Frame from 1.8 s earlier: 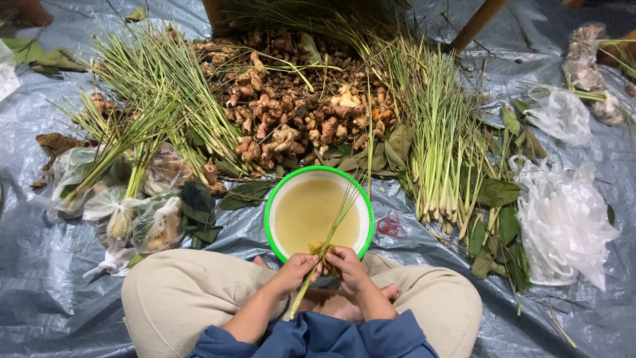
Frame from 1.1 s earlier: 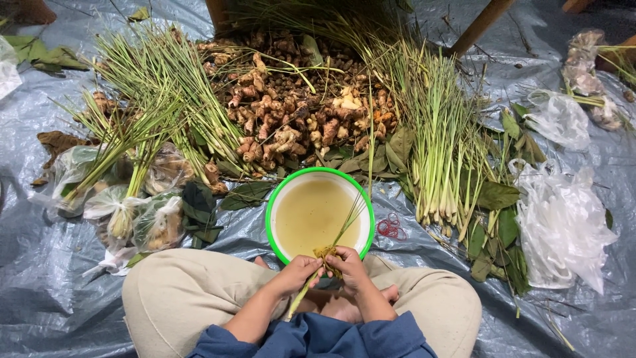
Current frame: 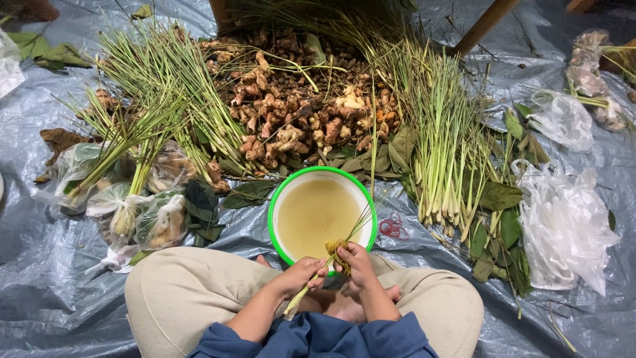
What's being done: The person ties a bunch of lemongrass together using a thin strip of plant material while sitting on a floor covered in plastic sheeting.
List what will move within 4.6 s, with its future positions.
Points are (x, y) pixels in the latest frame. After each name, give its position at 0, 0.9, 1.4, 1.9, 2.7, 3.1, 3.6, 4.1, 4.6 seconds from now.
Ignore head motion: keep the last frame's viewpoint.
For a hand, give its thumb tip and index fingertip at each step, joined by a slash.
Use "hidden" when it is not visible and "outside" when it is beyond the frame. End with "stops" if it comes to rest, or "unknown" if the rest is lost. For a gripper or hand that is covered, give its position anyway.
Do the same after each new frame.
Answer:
small yellow cloth: (339, 253) (344, 250) (347, 249) (348, 246) (353, 243) (354, 242) (356, 242) (359, 240) (363, 238)
right hand: (336, 249)/(337, 251) (344, 242)/(342, 244) (347, 240)/(345, 241) (349, 238)/(347, 240) (355, 235)/(351, 235) (355, 234)/(353, 234) (359, 232)/(353, 231) (363, 231)/(357, 229) (368, 230)/(363, 229)

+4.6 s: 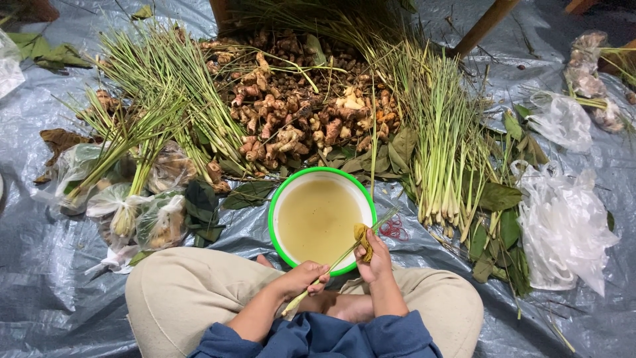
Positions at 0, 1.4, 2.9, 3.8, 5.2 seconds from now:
small yellow cloth: (363, 239) (370, 237) (383, 234) (386, 233) (392, 232)
left hand: (331, 265)/(321, 281) (323, 270)/(312, 286) (318, 272)/(305, 287) stops
right hand: (368, 231)/(363, 230) (375, 228)/(375, 230) (389, 225)/(389, 227) (394, 223)/(393, 225) (401, 223)/(399, 225)

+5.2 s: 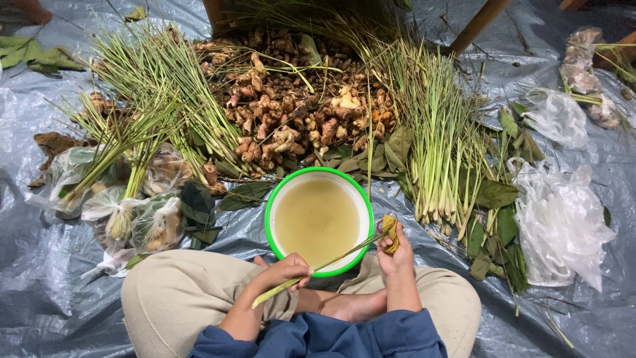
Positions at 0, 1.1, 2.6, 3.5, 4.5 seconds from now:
lemongrass stalk: (320, 267) (318, 268) (278, 280) (297, 283) (316, 272)
small yellow cloth: (390, 232) (394, 231) (348, 248) (331, 262) (329, 259)
left hand: (314, 273)/(300, 287) (314, 273)/(299, 288) (306, 244)/(305, 236) (317, 255)/(322, 256) (323, 261)/(322, 273)
right hand: (398, 223)/(396, 225) (402, 222)/(399, 224) (358, 233)/(349, 234) (329, 249)/(326, 255) (329, 251)/(331, 259)

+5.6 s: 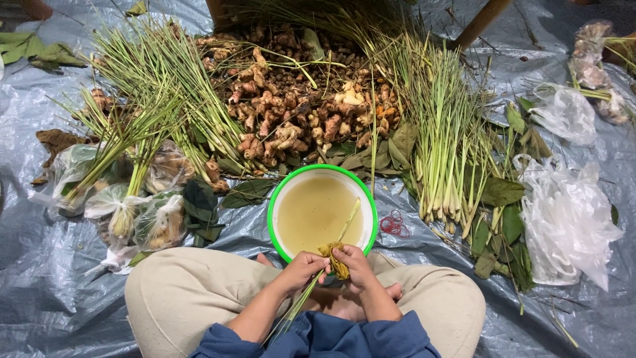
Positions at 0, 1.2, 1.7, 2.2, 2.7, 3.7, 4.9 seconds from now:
small yellow cloth: (336, 258) (346, 252) (351, 250) (354, 247) (357, 246) (362, 242) (366, 240)
left hand: (330, 259)/(330, 274) (333, 265)/(330, 279) (334, 267)/(331, 281) (335, 270)/(331, 283) (335, 271)/(330, 285) stops
right hand: (331, 251)/(331, 257) (342, 242)/(339, 243) (347, 240)/(344, 240) (351, 238)/(347, 238) (355, 236)/(352, 236) (361, 231)/(358, 231) (367, 229)/(363, 226)

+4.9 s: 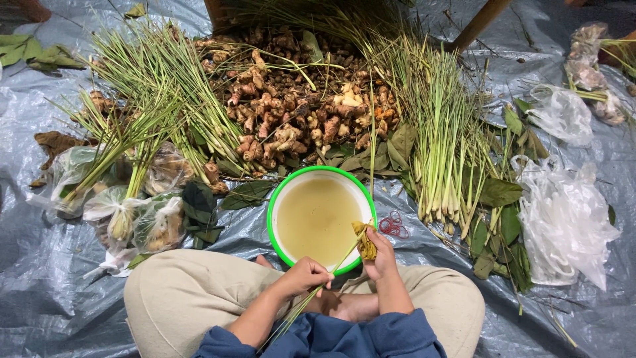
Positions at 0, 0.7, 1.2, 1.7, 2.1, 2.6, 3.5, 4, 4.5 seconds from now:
small yellow cloth: (365, 241) (356, 242) (341, 255) (334, 265) (334, 263) (341, 257) (349, 250) (353, 247) (357, 244)
left hand: (336, 276)/(329, 290) (333, 271)/(332, 286) (331, 266)/(330, 277) (330, 266)/(323, 276) (332, 265)/(318, 275) (332, 267)/(321, 278) (334, 271)/(324, 280) stops
right hand: (366, 230)/(362, 227) (361, 230)/(352, 231) (340, 244)/(334, 244) (328, 261)/(326, 261) (328, 255)/(331, 259) (335, 246)/(335, 247) (347, 238)/(343, 236) (351, 236)/(348, 236) (356, 234)/(355, 232)

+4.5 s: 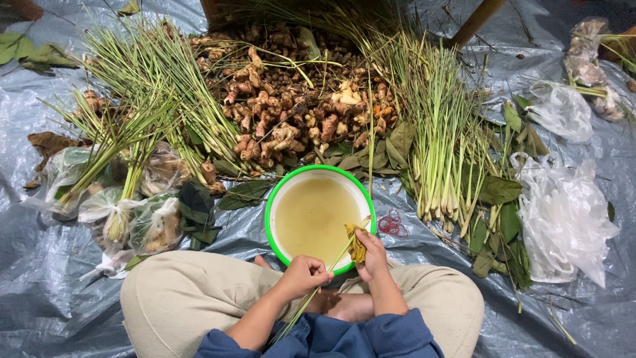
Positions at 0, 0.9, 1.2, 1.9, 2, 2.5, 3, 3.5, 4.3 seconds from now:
small yellow cloth: (356, 244) (361, 240) (361, 239) (347, 246) (343, 248) (331, 262) (334, 262) (340, 255) (346, 251)
left hand: (335, 275)/(325, 284) (335, 277)/(324, 286) (335, 276)/(324, 286) (331, 269)/(325, 281) (331, 269)/(322, 280) (326, 265)/(318, 270) (329, 269)/(320, 272) (331, 270)/(316, 277) (334, 277)/(317, 282)
right hand: (355, 233)/(354, 231) (362, 229)/(360, 227) (365, 227)/(359, 226) (347, 233)/(343, 235) (343, 236)/(340, 238) (325, 252)/(330, 259) (327, 251)/(331, 256) (335, 243)/(335, 244) (343, 238)/(341, 239)

